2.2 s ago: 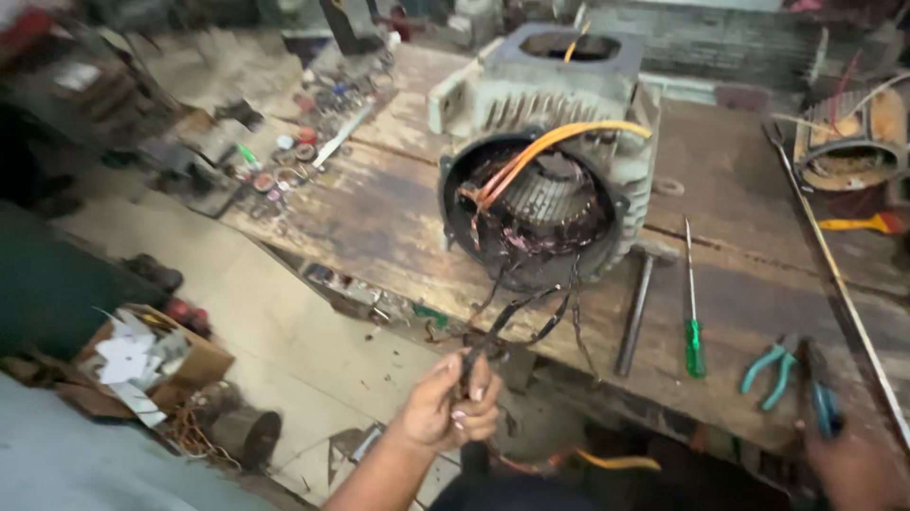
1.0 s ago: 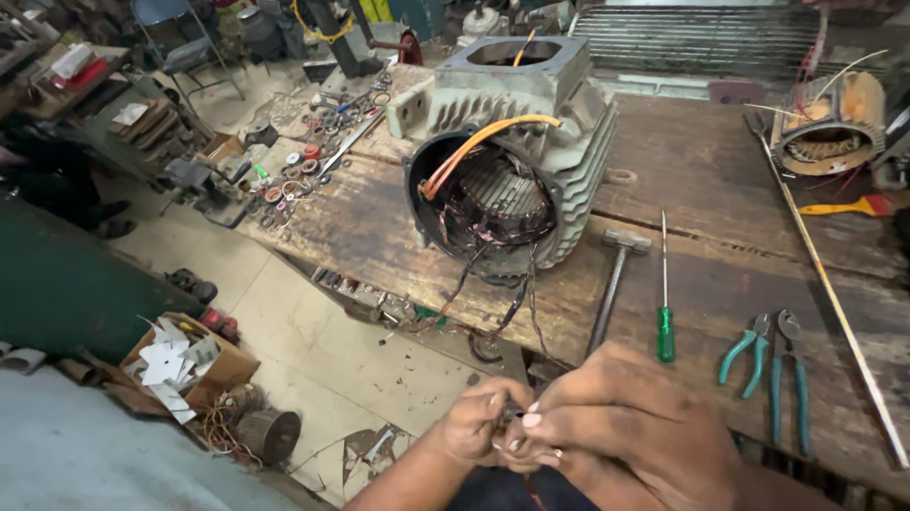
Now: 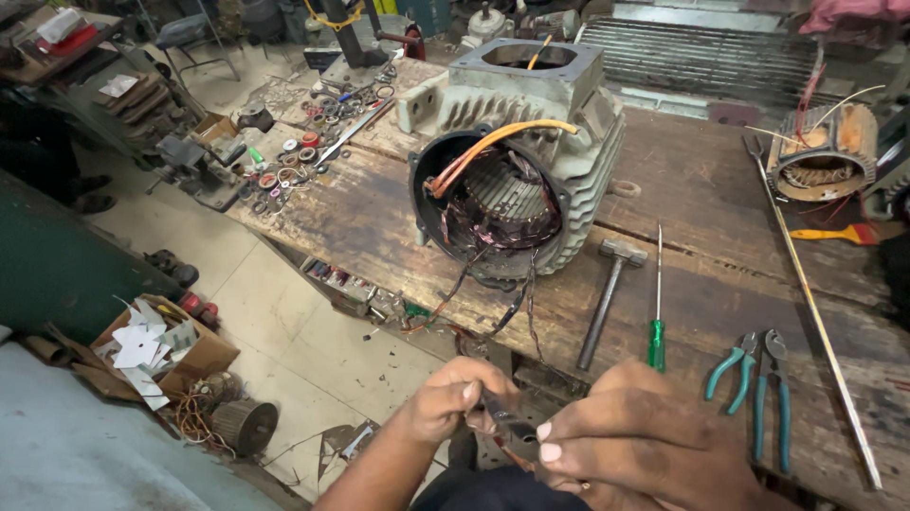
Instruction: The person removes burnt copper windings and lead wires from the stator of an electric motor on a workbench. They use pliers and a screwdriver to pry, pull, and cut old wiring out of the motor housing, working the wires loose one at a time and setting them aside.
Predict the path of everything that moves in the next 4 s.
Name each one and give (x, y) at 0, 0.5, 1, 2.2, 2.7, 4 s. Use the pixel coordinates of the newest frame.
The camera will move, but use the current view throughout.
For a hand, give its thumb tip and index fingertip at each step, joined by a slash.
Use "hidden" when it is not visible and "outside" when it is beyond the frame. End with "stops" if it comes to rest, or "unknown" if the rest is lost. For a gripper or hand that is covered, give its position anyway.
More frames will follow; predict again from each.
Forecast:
thin yellow lead wire with frayed dark end: (512, 451) (423, 382) (339, 384) (400, 159) (388, 159) (377, 148)
left hand: (471, 387)/(494, 415) (409, 411)/(419, 383) (340, 394)/(354, 395) (406, 113)/(406, 120) (400, 143)/(377, 113) (432, 300)/(436, 288)
right hand: (572, 488)/(556, 453) (571, 349)/(572, 334) (455, 321)/(451, 310) (437, 343)/(443, 333) (398, 329)/(408, 323) (521, 408)/(533, 390)

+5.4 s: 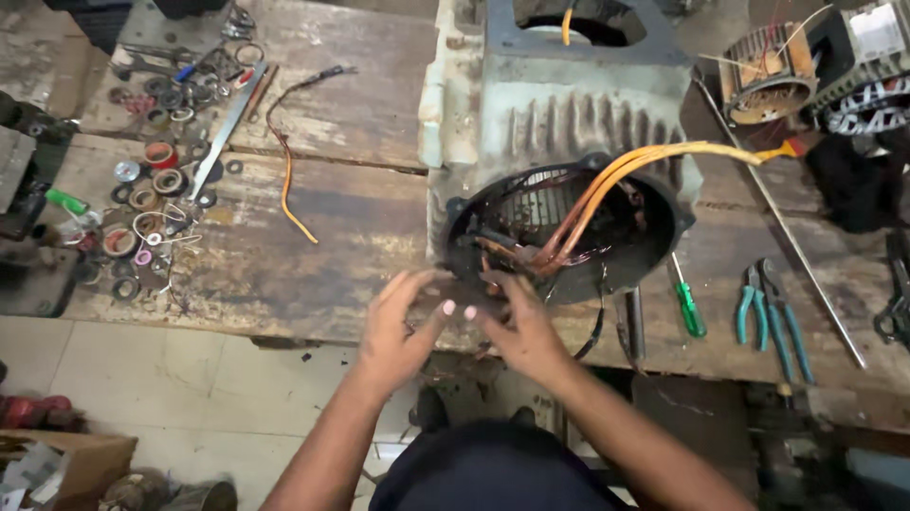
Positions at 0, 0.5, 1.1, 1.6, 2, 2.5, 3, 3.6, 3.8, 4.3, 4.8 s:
yellow-orange lead wire with black end: (623, 170) (599, 178) (306, 281) (344, 243) (477, 279) (587, 261) (609, 240) (583, 314) (513, 443) (414, 454) (387, 419)
thick yellow-orange sleeved lead wire: (583, 206) (551, 226) (341, 264) (403, 247) (467, 267) (500, 219) (480, 154) (403, 33) (311, 144) (366, 172) (366, 172)
burnt brown twisted copper wire: (462, 301) (476, 321) (492, 345) stops
left hand: (446, 310)/(443, 275) (526, 262)/(515, 239) (346, 265)/(322, 268) (378, 280)/(364, 284) (394, 295)/(405, 259) (489, 225)/(496, 251) (465, 138)/(479, 173) outside/(386, 7) (270, 69)/(309, 90) (434, 367)/(423, 351) (422, 325)/(412, 336)
right hand: (473, 315)/(484, 273) (555, 342)/(550, 299) (525, 387)/(515, 342) (415, 364)/(411, 294) (411, 334)/(429, 303) (523, 306)/(522, 280) (574, 272)/(527, 295) (549, 328)/(536, 331) (513, 420)/(516, 413) (409, 447)/(414, 429) (466, 440)/(453, 404)

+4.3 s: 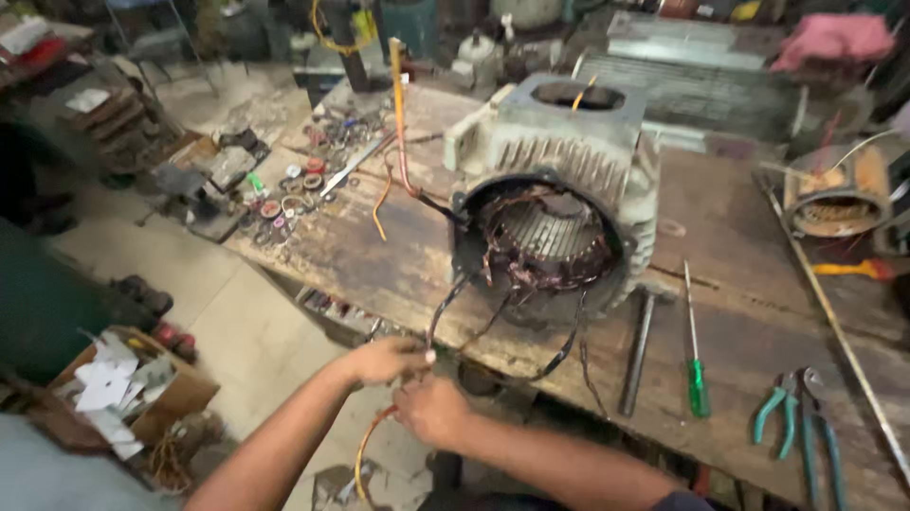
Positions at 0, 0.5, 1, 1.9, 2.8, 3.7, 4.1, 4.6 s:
large teal-handled cable cutters: (819, 426) (819, 426) (819, 426) (819, 426) (819, 426) outside (599, 394) (532, 357)
yellow-orange lead wire with black end: (391, 412) (385, 387) (426, 364) (410, 372) (443, 348) (396, 347) (402, 342) (440, 305)
left hand: (433, 355)/(434, 348) (440, 326)/(432, 337) (453, 346)/(450, 343) (444, 337)/(436, 344) (450, 351)/(455, 348) (437, 314)/(432, 321) (445, 312)/(441, 321) (453, 303)/(448, 309)
right hand: (394, 418)/(403, 406) (431, 410)/(432, 377) (601, 423)/(616, 413) (465, 310)/(504, 260) (592, 379)/(619, 368) outside/(864, 498) (609, 472)/(581, 427) (555, 400)/(534, 383)

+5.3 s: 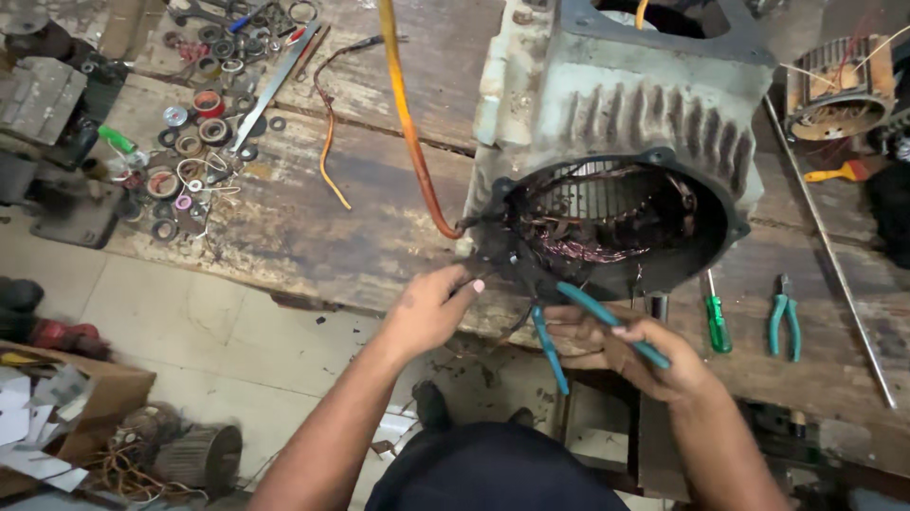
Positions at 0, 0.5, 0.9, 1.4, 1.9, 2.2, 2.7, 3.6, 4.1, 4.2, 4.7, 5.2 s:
large teal-handled cable cutters: (560, 304) (560, 307) (539, 313) (557, 369) (530, 340) (541, 355) (828, 384) (830, 342) (866, 328) (878, 340) (883, 386) (748, 364)
yellow-orange lead wire with black end: (462, 284) (459, 288) (449, 292) (327, 434) (315, 210) (346, 84) (411, 159) stops
burnt black sleeved wire: (620, 340) (620, 340) (620, 340) (620, 340) (620, 340) (620, 340) (620, 340) (620, 340) (585, 320) (582, 316) (627, 331) (610, 341)
burnt brown twisted copper wire: (512, 329) (512, 329) (512, 329) (512, 329) (512, 329) (512, 329) (512, 329) (506, 316) (513, 319) (513, 319) (513, 319) (490, 252)
left hand: (477, 285)/(464, 289) (464, 286)/(452, 291) (456, 285)/(443, 291) (338, 358)/(353, 357) (350, 136)/(354, 140) (379, 62)/(352, 44) (393, 232)/(392, 212) (491, 320)/(480, 300) (577, 324)/(566, 330) (575, 323)/(565, 319) (654, 366)/(658, 340) (518, 246)/(503, 249)
right hand: (627, 333)/(570, 316) (580, 340)/(558, 343) (525, 355)/(530, 350) (562, 420)/(552, 399) (530, 395)/(530, 363) (536, 420)/(551, 390) (776, 467)/(787, 410) (774, 354)/(808, 324) (835, 383)/(830, 360) (847, 408)/(833, 378) (863, 450)/(838, 426) (774, 419)/(749, 398)

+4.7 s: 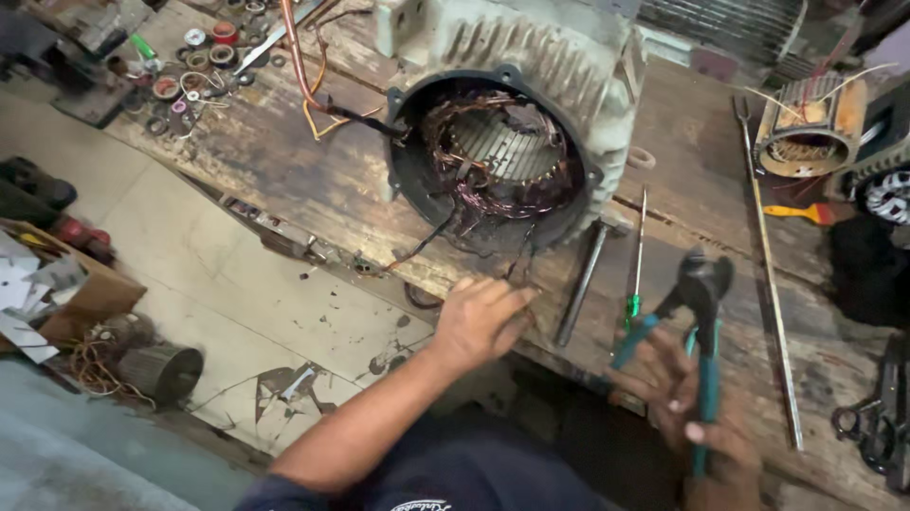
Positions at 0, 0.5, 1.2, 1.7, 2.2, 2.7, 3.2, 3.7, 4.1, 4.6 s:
large teal-handled cable cutters: (685, 335) (610, 326) (626, 334) (621, 266) (638, 250) (595, 272) (586, 293) (565, 259) (561, 265) (626, 423)
burnt black sleeved wire: (508, 278) (492, 285) (492, 285) (526, 292) (520, 271) (499, 265) (515, 293) (522, 280) (520, 285) (509, 284)
burnt brown twisted copper wire: (415, 251) (413, 191) (415, 258) stops
left hand: (528, 319)/(533, 291) (434, 186)/(422, 188) (492, 340)/(502, 292) (541, 320)/(537, 328) (542, 294)/(547, 309) (530, 271)/(530, 287) (536, 316)/(531, 312) (537, 315)/(526, 324) (539, 317)/(547, 321) (522, 321)/(532, 335)
right hand: (696, 431)/(682, 406) (631, 395)/(619, 376) (651, 409)/(646, 403) (658, 303)/(666, 325) (670, 256)/(676, 268) (675, 247)/(710, 250) (612, 358)/(640, 358) (606, 316)/(635, 318) (612, 297)/(643, 290) (623, 482)/(618, 479)

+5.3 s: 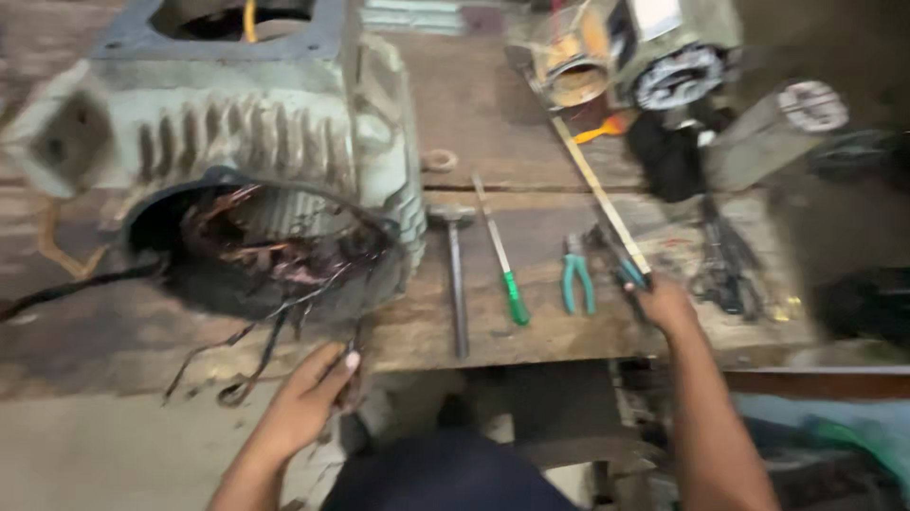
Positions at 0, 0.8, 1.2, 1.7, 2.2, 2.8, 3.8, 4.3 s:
large teal-handled cable cutters: (620, 261) (594, 270) stops
small teal-handled pliers: (576, 275) (520, 315) (436, 337) (453, 321) (465, 297) (466, 277) (479, 260) (451, 262)
burnt black sleeved wire: (351, 348) (329, 335) (361, 335) (365, 342) (378, 339) (376, 337) (376, 337) (381, 353)
left hand: (358, 360)/(362, 375) (322, 341)/(334, 355) (354, 346)/(363, 363) (361, 364)/(357, 359) (373, 366)/(366, 362) (375, 366)/(365, 363) (376, 358)/(374, 361) (377, 361)/(376, 365)
right hand: (619, 277)/(639, 266) (529, 332)/(521, 334) (457, 366)/(452, 360) (469, 337)/(473, 338) (478, 301)/(485, 309) (468, 288)/(482, 289) (488, 267)/(496, 263) (434, 277)/(483, 267)

